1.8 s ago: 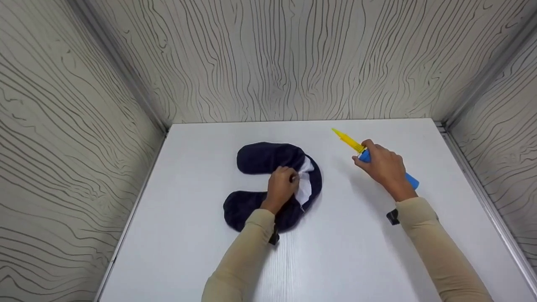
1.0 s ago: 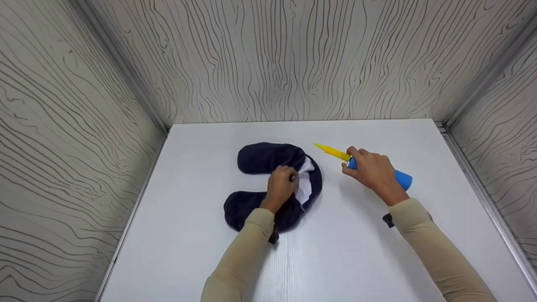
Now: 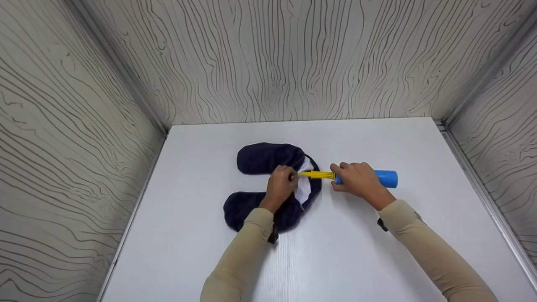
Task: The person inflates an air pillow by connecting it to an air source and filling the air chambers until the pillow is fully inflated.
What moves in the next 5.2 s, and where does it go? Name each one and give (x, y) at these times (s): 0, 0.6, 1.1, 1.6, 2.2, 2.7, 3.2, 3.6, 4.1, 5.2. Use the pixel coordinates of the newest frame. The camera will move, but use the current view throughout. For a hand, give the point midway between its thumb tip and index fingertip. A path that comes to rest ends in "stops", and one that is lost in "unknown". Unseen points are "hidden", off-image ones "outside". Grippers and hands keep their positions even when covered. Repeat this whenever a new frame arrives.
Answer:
navy U-shaped inflatable neck pillow: (289, 161) (290, 161) (290, 161) (289, 161) (288, 161) (288, 161) (286, 160) (285, 159) (276, 157) (261, 180)
blue hand pump with yellow nozzle: (350, 177) (348, 178) (347, 177) (346, 177) (344, 176) (342, 176) (340, 176) (340, 177) (331, 174) (317, 173)
left hand: (302, 183) (303, 183) (303, 183) (302, 184) (301, 185) (300, 184) (297, 183) (296, 181) (289, 178) (305, 177)
right hand: (338, 185) (338, 186) (337, 184) (335, 184) (333, 183) (331, 182) (329, 182) (328, 184) (332, 180) (319, 180)

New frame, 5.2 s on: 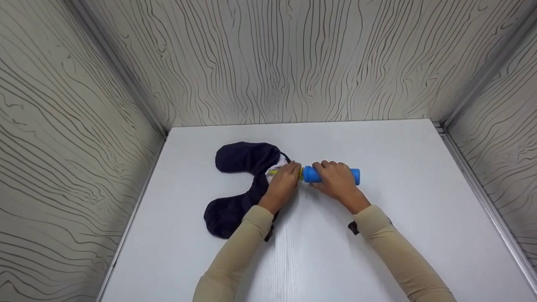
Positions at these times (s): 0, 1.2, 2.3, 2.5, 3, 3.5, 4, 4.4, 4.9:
navy U-shaped inflatable neck pillow: (260, 182) (244, 182) (251, 182) (252, 181) (251, 183) (245, 182) (243, 183) (245, 182) (251, 182)
blue hand pump with yellow nozzle: (316, 174) (331, 172) (312, 174) (309, 173) (309, 174) (323, 170) (327, 172) (316, 171) (307, 172)
left hand: (304, 178) (285, 173) (296, 173) (298, 174) (293, 175) (285, 172) (286, 174) (289, 174) (295, 175)
right hand: (318, 182) (345, 180) (321, 181) (316, 180) (315, 181) (336, 178) (340, 179) (326, 177) (312, 178)

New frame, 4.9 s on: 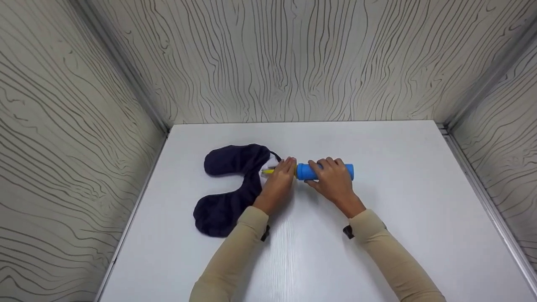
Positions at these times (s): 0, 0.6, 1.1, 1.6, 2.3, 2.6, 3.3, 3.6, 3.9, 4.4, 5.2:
navy U-shaped inflatable neck pillow: (252, 181) (249, 181) (241, 180) (244, 181) (256, 181) (255, 182) (247, 179) (245, 180) (246, 179) (252, 179) (252, 179)
blue hand pump with yellow nozzle: (309, 172) (315, 174) (329, 175) (326, 175) (314, 176) (314, 177) (333, 175) (335, 175) (332, 175) (319, 173) (312, 174)
left hand: (297, 174) (293, 174) (283, 172) (289, 174) (303, 177) (300, 176) (288, 174) (286, 174) (289, 174) (298, 174) (295, 176)
right hand: (314, 178) (325, 182) (343, 184) (342, 183) (325, 183) (327, 185) (349, 183) (352, 182) (348, 183) (331, 181) (326, 181)

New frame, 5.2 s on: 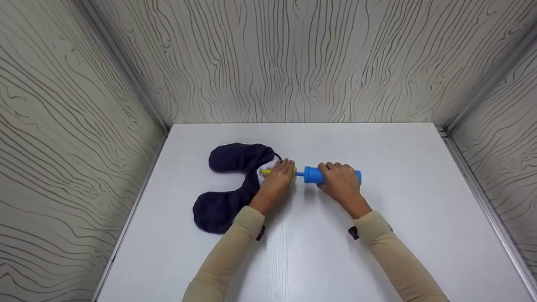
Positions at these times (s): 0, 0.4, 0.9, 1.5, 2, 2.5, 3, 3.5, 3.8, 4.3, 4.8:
navy U-shaped inflatable neck pillow: (252, 180) (245, 179) (244, 180) (252, 179) (255, 180) (251, 178) (241, 178) (242, 179) (246, 178) stops
blue hand pump with yellow nozzle: (312, 174) (324, 174) (328, 175) (315, 173) (312, 175) (319, 171) (331, 170) (325, 172) (317, 171) (308, 172) (316, 171)
left hand: (295, 176) (286, 174) (286, 174) (298, 175) (301, 177) (293, 173) (282, 170) (285, 170) (291, 170) (297, 172) (292, 170)
right hand: (325, 182) (339, 181) (343, 182) (328, 181) (322, 181) (333, 179) (347, 178) (339, 180) (330, 178) (318, 179) (329, 179)

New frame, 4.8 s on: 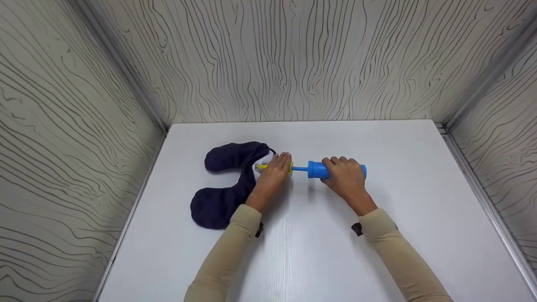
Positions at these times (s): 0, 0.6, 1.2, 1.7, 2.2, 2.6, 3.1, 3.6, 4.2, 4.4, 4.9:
blue hand pump with yellow nozzle: (315, 169) (333, 169) (324, 172) (309, 172) (307, 175) (315, 172) (329, 172) (325, 172) (310, 171) stops
left hand: (291, 169) (282, 170) (287, 171) (294, 174) (295, 176) (287, 172) (280, 171) (285, 171) (296, 172) (297, 173) (292, 171)
right hand: (328, 177) (349, 176) (339, 179) (321, 179) (318, 182) (329, 180) (345, 179) (340, 179) (321, 178) (318, 178) (324, 176)

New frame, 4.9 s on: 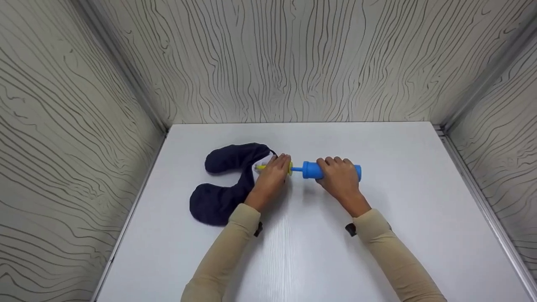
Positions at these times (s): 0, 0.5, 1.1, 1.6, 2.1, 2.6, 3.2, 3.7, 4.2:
blue hand pump with yellow nozzle: (310, 170) (324, 168) (325, 169) (314, 169) (307, 171) (319, 167) (330, 166) (324, 168) (309, 170)
right hand: (323, 177) (339, 175) (340, 176) (327, 176) (318, 177) (333, 173) (347, 173) (339, 175) (320, 176)

